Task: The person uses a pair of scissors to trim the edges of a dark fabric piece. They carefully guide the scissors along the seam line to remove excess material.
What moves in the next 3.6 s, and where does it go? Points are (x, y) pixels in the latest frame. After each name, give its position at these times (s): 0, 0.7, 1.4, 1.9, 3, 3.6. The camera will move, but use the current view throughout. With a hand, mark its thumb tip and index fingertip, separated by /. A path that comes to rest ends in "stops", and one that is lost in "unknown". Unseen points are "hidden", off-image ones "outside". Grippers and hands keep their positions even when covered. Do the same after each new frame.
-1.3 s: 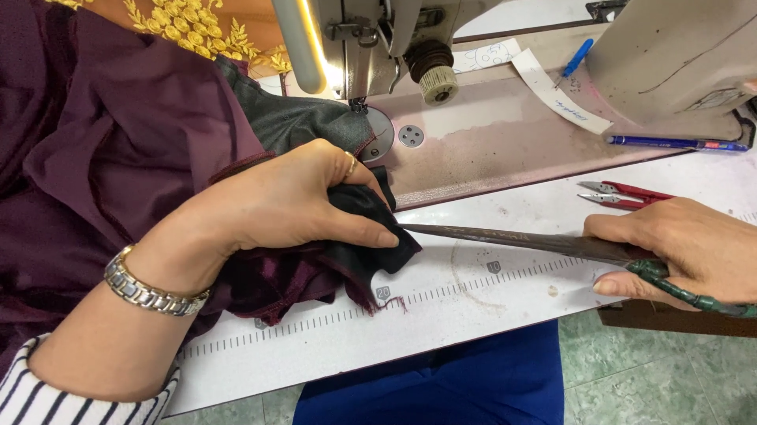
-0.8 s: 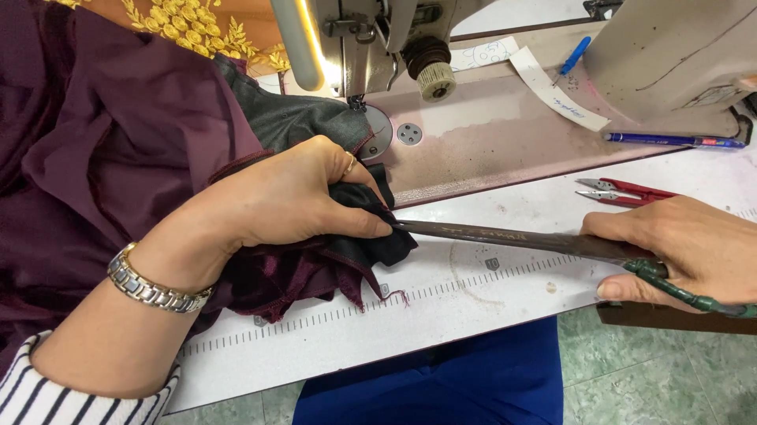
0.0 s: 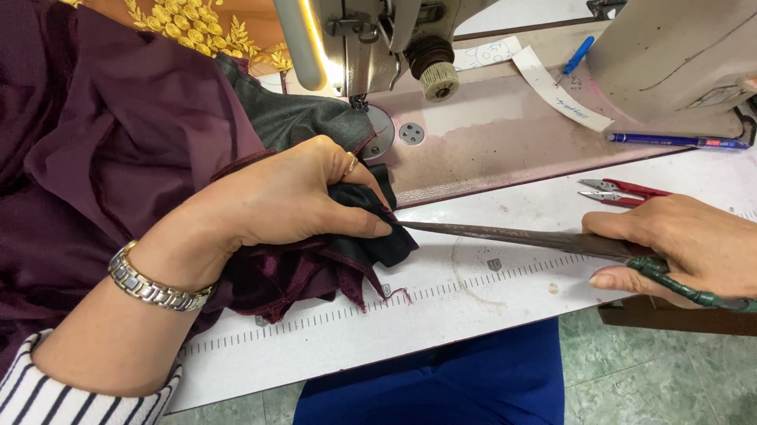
large scissors with green handles: (595, 246) (600, 251) (598, 251) (591, 249) (587, 115) (589, 121)
maroon garment with dark lining: (166, 163) (166, 161) (168, 161) (166, 162) (146, 172) (160, 189)
left hand: (387, 234)/(397, 232) (383, 229)/(394, 226) (385, 228)/(396, 225) (388, 227)/(399, 224) (391, 227)/(385, 220) (504, 382)/(494, 331)
right hand: (593, 281)/(612, 259) (601, 293)/(612, 265) (600, 291)/(617, 265) (586, 282)/(621, 263) (574, 152)/(603, 110) (575, 144)/(594, 103)

